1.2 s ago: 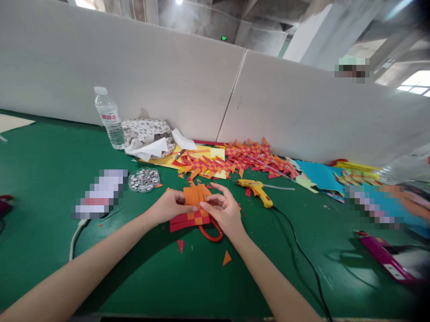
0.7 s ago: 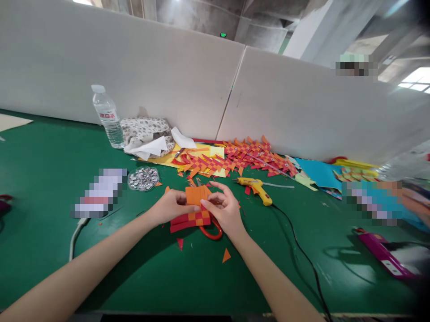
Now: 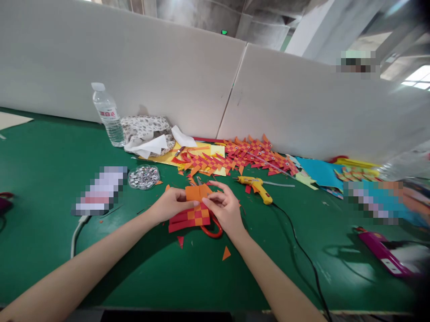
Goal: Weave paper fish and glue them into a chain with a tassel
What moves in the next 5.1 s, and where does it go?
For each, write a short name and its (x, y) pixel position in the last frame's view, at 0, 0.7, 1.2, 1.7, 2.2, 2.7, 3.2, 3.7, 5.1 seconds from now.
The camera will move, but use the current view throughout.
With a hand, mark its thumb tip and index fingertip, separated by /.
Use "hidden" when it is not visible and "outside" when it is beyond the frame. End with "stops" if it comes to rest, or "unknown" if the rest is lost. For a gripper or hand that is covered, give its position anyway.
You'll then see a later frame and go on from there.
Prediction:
red and orange woven paper: (194, 210) (190, 206) (187, 204) (186, 202) (185, 201) (185, 204) (186, 205) (186, 206) (186, 209)
left hand: (200, 204)/(193, 208) (199, 198)/(199, 195) (197, 194)/(196, 191) (196, 191)/(195, 189) (193, 188)/(192, 185) (196, 191)/(196, 189) (198, 197)/(198, 192) stops
right hand: (203, 198)/(210, 183) (202, 200)/(208, 184) (200, 203)/(207, 185) (202, 202)/(207, 186) (200, 203)/(207, 185) (202, 199)/(207, 185) (200, 202)/(205, 189) (203, 204)/(206, 186) (204, 204)/(201, 187)

